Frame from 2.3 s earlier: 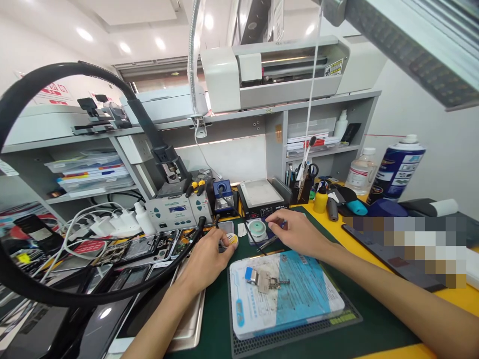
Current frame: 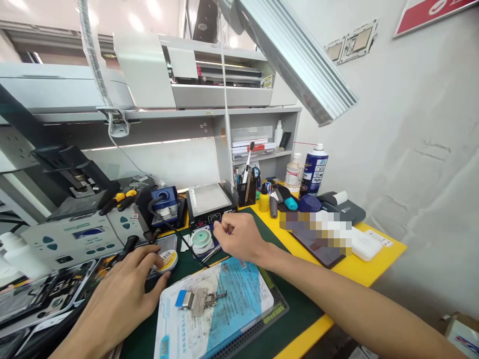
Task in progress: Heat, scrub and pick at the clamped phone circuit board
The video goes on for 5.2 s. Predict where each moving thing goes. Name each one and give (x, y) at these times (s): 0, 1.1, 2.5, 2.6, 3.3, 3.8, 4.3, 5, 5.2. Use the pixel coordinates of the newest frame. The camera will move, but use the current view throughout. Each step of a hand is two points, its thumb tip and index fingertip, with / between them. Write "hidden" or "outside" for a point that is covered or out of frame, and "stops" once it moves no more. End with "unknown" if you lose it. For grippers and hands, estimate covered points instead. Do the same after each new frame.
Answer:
metal tweezers: (213, 252) (213, 252) (213, 252) (219, 245) (221, 239) (223, 225) (224, 226) (220, 239) (225, 243)
left hand: (168, 268)/(161, 269) (151, 319)/(155, 314) (175, 318)/(194, 289) (170, 307)/(186, 282) (147, 251)/(156, 248) (155, 255)/(163, 253) (157, 261)/(166, 256) (193, 315)/(200, 300) (198, 313)/(195, 306)
right hand: (216, 225)/(233, 235) (231, 212)/(247, 219) (231, 239)/(231, 236) (231, 241)/(232, 238) (226, 230)/(230, 233) (216, 232)/(221, 237) (217, 238)/(229, 241) (198, 258)/(214, 264) (202, 258)/(216, 266)

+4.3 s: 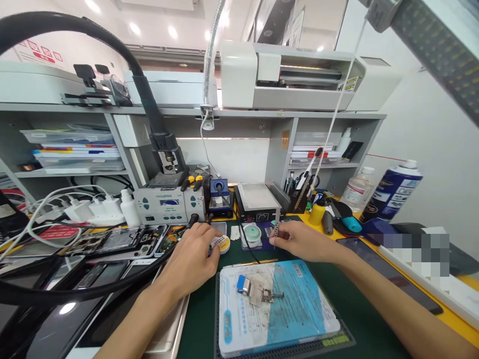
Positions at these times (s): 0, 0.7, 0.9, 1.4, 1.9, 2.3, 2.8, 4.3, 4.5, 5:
metal tweezers: (276, 228) (277, 238) (278, 241) (289, 250) (287, 253) (289, 257) (289, 256) (292, 260) stops
left hand: (219, 241)/(223, 239) (252, 303)/(258, 292) (254, 303)/(253, 295) (251, 309)/(253, 295) (246, 304)/(252, 298) (245, 301)/(250, 294) (246, 303)/(249, 298) stops
right hand: (270, 238)/(280, 245) (264, 251)/(274, 263) (267, 252)/(276, 265) (277, 266)/(284, 284) (281, 277)/(281, 282) (283, 285)/(279, 283) (283, 286)/(276, 280) (276, 287)/(277, 289) stops

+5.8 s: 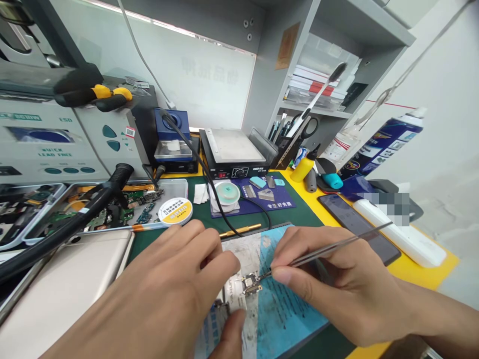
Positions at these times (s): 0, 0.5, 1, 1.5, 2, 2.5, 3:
right hand: (278, 281)/(281, 282) (276, 278)/(279, 282) (276, 280)/(281, 286) (284, 269)/(287, 275) (280, 270)/(285, 278) (277, 275)/(284, 277) (276, 276)/(283, 278)

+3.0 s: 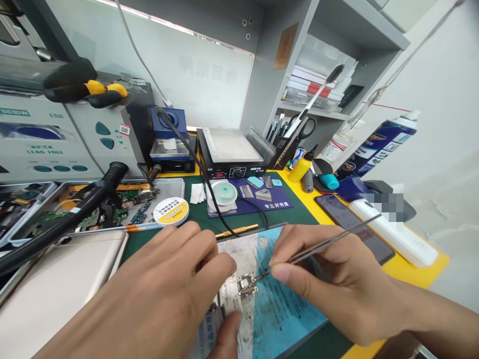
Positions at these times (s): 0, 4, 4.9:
metal tweezers: (322, 244) (293, 230) (289, 222)
metal clamp with small phone circuit board: (231, 291) hidden (241, 270)
right hand: (272, 277)/(280, 279) (275, 272)/(276, 270) (275, 261)/(287, 268)

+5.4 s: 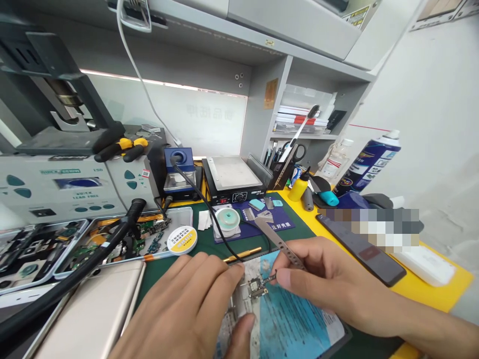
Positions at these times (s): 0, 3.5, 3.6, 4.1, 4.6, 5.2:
metal tweezers: (281, 245) (285, 235) (289, 233) (310, 223) (393, 300) (348, 286)
metal clamp with small phone circuit board: (242, 296) (235, 290) (235, 290) (234, 297) (239, 317) (246, 319)
right hand: (271, 273)/(292, 291) (281, 257)/(278, 279) (285, 248)/(278, 273) (308, 227)/(283, 261) (318, 319)/(303, 320) (282, 305)/(282, 313)

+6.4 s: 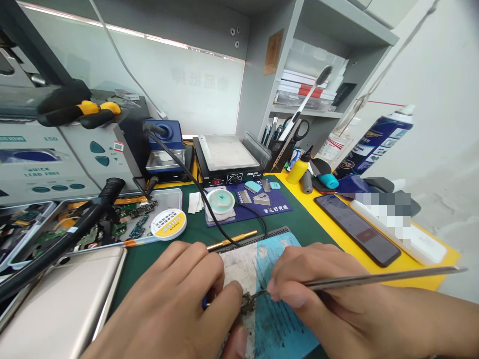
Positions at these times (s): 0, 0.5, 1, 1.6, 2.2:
metal tweezers: (356, 280) (347, 269) (310, 242) (308, 246) (310, 248)
left hand: (228, 299)/(226, 309) (228, 310)/(226, 313) (223, 307)/(234, 303) (225, 306)/(242, 291) (225, 308)/(243, 293)
right hand: (279, 295)/(280, 306) (278, 283)/(276, 297) (281, 253)/(300, 297) (278, 259)/(305, 302) (273, 263)/(279, 292)

